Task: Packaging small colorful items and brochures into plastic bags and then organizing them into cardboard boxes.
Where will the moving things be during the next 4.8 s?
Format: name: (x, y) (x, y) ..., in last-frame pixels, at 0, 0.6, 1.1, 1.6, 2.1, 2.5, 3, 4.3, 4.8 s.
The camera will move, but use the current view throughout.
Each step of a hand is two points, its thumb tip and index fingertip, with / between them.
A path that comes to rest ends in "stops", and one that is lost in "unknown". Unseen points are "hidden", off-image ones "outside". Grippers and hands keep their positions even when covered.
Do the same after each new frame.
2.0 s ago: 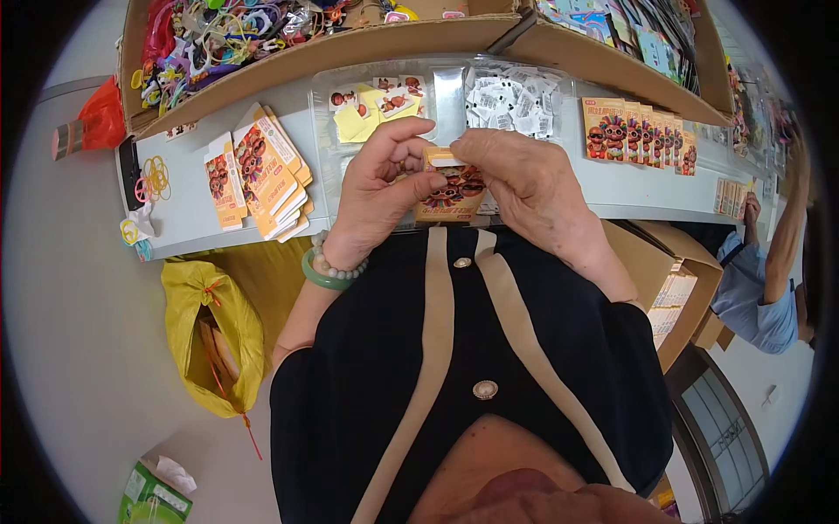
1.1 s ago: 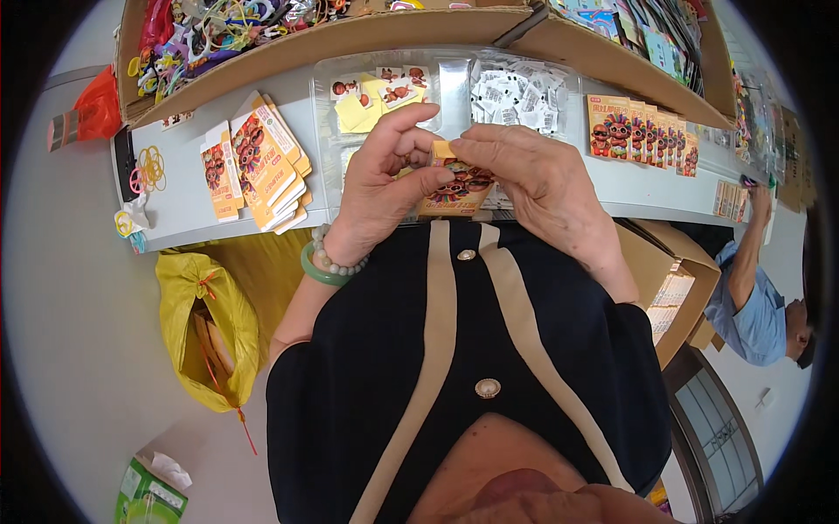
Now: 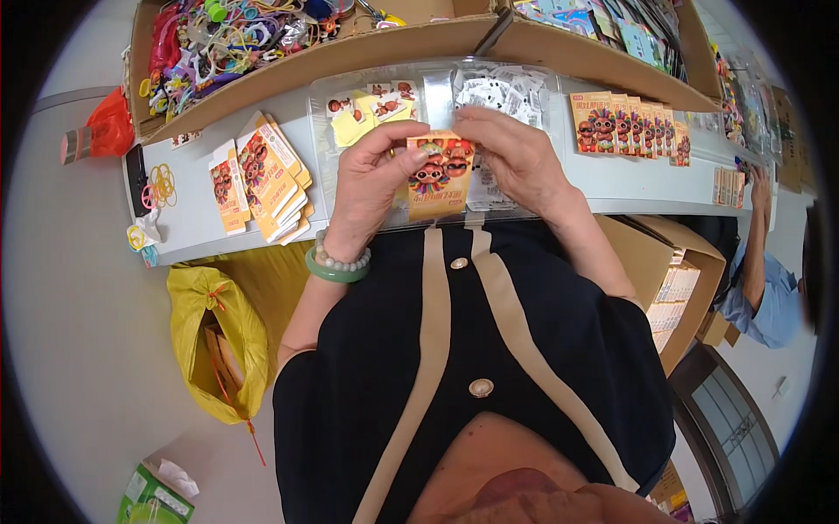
orange printed small carton: (438, 177) (427, 125) (440, 131) (434, 123) (453, 146) (449, 140) (465, 152) (440, 131) (442, 149)
blue illustrated card packet: hidden hidden hidden outside (457, 140) (447, 136) hidden (441, 126) (444, 131)
small yellow plastic toy: (391, 21) (391, 21) (391, 21) (391, 21) (391, 21) (391, 21) hidden (452, 92) (453, 138)
left hand: (422, 156)/(422, 126) (427, 143)/(431, 117) (437, 154)/(439, 125) (433, 146)/(432, 120) (447, 164)/(447, 134) (432, 162)/(437, 129) (438, 170)/(447, 142) (433, 152)/(438, 135) (452, 169)/(439, 162)
right hand: (478, 147)/(455, 125) (477, 126)/(467, 101) (578, 37)/(577, 29) (631, 19)/(629, 6) (503, 140)/(489, 131) (444, 60)/(444, 46) (405, 29)/(403, 16) (468, 94)/(460, 77) (491, 166)/(467, 153)

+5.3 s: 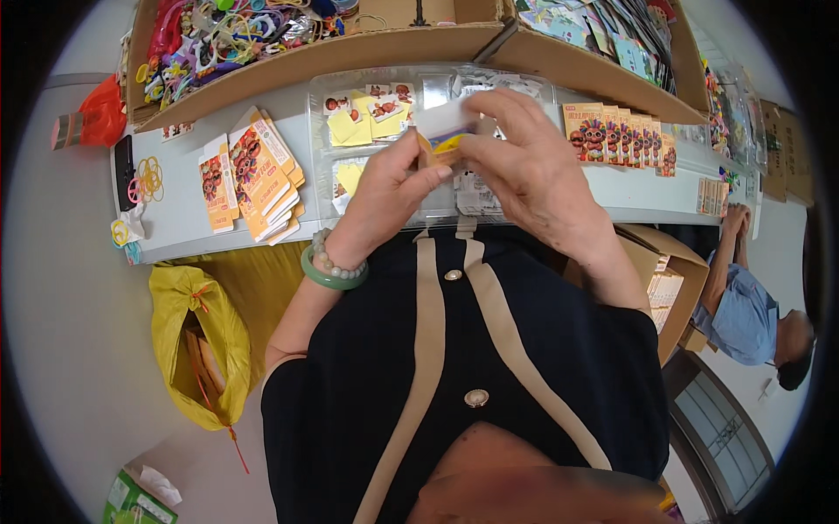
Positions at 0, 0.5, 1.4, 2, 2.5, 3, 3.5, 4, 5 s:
orange printed small carton: (443, 147) (431, 150) (428, 151) (444, 156) (444, 156) (446, 153) (411, 138) (415, 142) (382, 135)
blue illustrated card packet: (443, 138) hidden hidden hidden hidden hidden hidden (401, 143) (376, 124)
small yellow plastic toy: (448, 144) (434, 151) (429, 152) (445, 157) (447, 159) (453, 157) (401, 144) (410, 148) (387, 129)
small white sachet: hidden hidden (482, 162) (473, 154) (460, 148) (446, 173) (429, 138) (428, 144) hidden
left hand: (445, 168)/(443, 155) (422, 169)/(426, 143) (420, 172)/(422, 148) (439, 177)/(435, 167) (441, 178)/(436, 170) (440, 180)/(436, 170) (400, 159)/(403, 130) (408, 166)/(408, 137) (373, 153)/(373, 129)
right hand: (494, 148)/(475, 136) (491, 177)/(489, 173) (495, 166)/(494, 157) (500, 156)/(488, 137) (487, 150)/(484, 136) (477, 166)/(472, 147) (496, 167)/(487, 153) (486, 183)/(485, 181) (464, 185)/(456, 163)

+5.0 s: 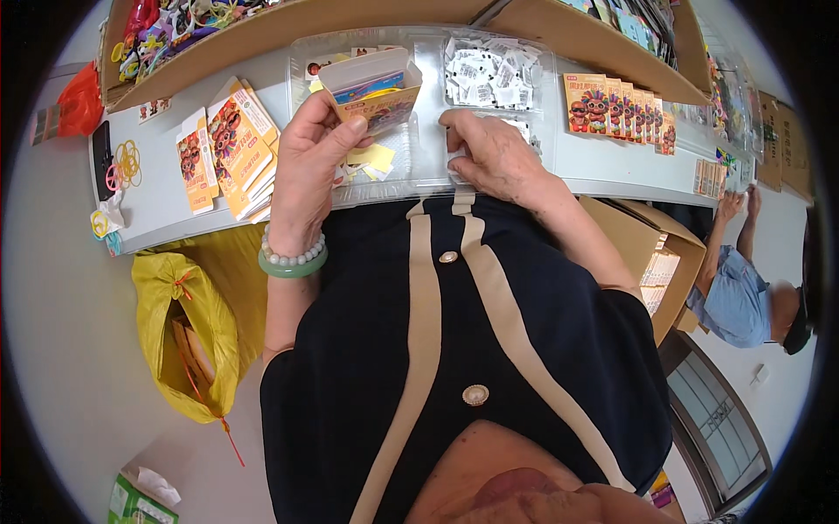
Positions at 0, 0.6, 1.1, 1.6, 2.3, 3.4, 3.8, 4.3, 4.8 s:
orange printed small carton: (374, 100) (364, 102) (362, 102) (388, 132) (287, 104) (426, 113) (438, 121) (437, 122) (429, 133)
blue illustrated card packet: (367, 88) (358, 92) (355, 92) (318, 95) (268, 103) hidden hidden hidden hidden
small white sachet: hidden hidden (477, 128) (415, 107) (296, 83) hidden hidden hidden hidden
small yellow-backed sticker: hidden hidden hidden hidden (329, 146) (430, 114) (441, 123) hidden hidden
left hand: (363, 118)/(363, 94) (351, 121)/(352, 97) (352, 122)/(352, 98) (400, 144)/(399, 123) (274, 130)/(269, 98) (418, 142)/(420, 109) (424, 140)/(430, 113) (411, 137)/(422, 107) (408, 138)/(426, 120)
right hand: (460, 155)/(452, 131) (451, 174)/(459, 159) (483, 131)/(477, 120) (431, 124)/(400, 105) (380, 152)/(363, 146) (473, 117)/(461, 104) (484, 112)/(463, 106) (464, 118)/(448, 116) (460, 150)/(439, 131)

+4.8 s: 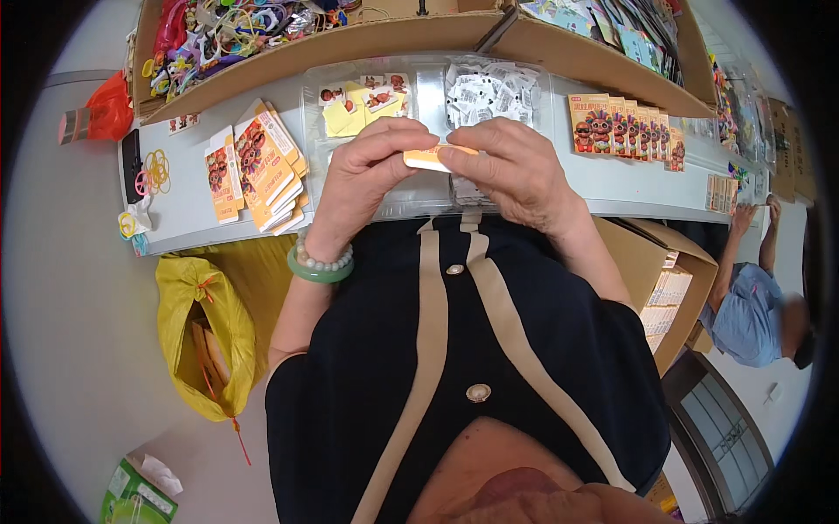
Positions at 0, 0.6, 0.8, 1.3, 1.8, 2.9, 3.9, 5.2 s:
orange printed small carton: (435, 157) (449, 150) (449, 179) (449, 180) (450, 181) (449, 193) (451, 184) (451, 169)
left hand: (417, 161)/(433, 145) (438, 152)/(437, 133) (434, 153)/(428, 136) (438, 166)/(441, 143) (435, 159)/(438, 152) (427, 187)/(439, 161) (439, 183)/(440, 133) (416, 159)/(421, 142)
right hand: (465, 173)/(444, 155) (470, 152)/(461, 134) (461, 154)/(453, 144) (470, 151)/(456, 147) (471, 160)/(458, 158) (474, 183)/(458, 168) (471, 167)/(449, 156) (472, 175)/(459, 139)

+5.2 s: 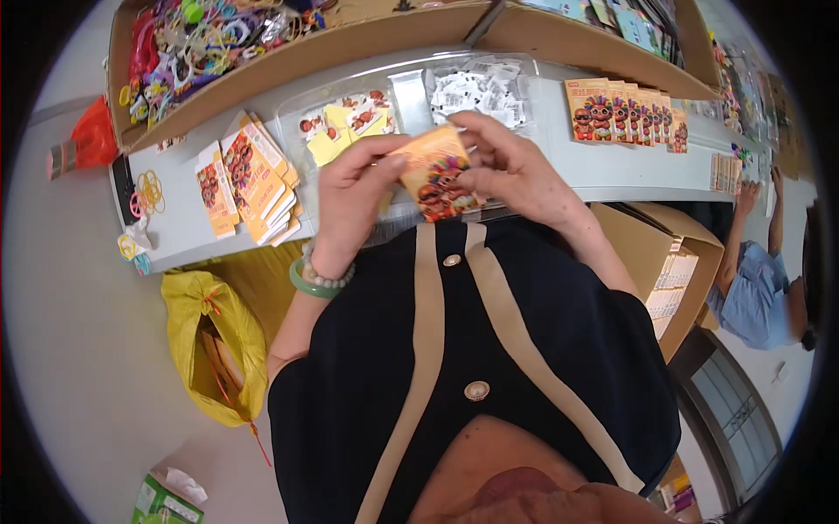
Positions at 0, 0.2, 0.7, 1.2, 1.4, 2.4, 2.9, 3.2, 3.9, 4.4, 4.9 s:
orange printed small carton: (439, 174) (452, 160) (575, 105) (568, 103) stops
orange printed small carton: (215, 190) (215, 190) (206, 168) (193, 171) (190, 167) (163, 220) (406, 161) (418, 156) (429, 147) (432, 151) (434, 175)
left hand: (403, 162)/(407, 144) (389, 159)/(398, 140) (249, 167)/(234, 158) (216, 180)/(179, 184) (208, 181)/(170, 180) (160, 220)/(156, 231) (392, 154)/(412, 120) (422, 152)/(441, 127) (437, 158)/(429, 127) (419, 154)/(406, 120) (421, 172)/(410, 149)
right hand: (464, 173)/(447, 137) (475, 160)/(468, 116) (588, 105)/(595, 81) (560, 94)/(557, 78) (551, 93)/(546, 79) (540, 111)/(536, 96) (445, 144)/(431, 128) (447, 142)/(432, 99) (453, 144)/(445, 128) (463, 154)/(458, 113) (464, 179)/(452, 152)

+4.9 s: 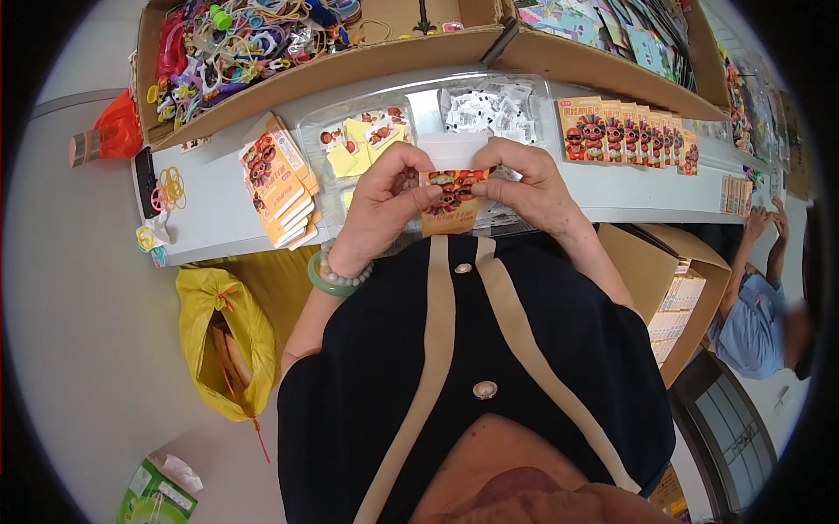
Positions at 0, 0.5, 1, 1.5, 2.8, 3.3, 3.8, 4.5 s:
orange printed small carton: (451, 191) (443, 196) (455, 198) (448, 201) (467, 161) (434, 130) (451, 132) (438, 156)
pale pink card packet: hidden hidden hidden hidden hidden (553, 7) (510, 47) (432, 148)
left hand: (439, 187)/(430, 165) (440, 184)/(429, 152) (448, 200)/(439, 149) (439, 187)/(439, 157) (452, 173)/(461, 148) (425, 146)/(433, 117) (428, 150)/(433, 137) (429, 159)/(431, 150)
right hand: (479, 196)/(469, 170) (476, 187)/(471, 172) (468, 171)/(457, 160) (476, 187)/(455, 161) outside (551, 17)/outside (554, 35)/(543, 10) (476, 133)/(447, 128)

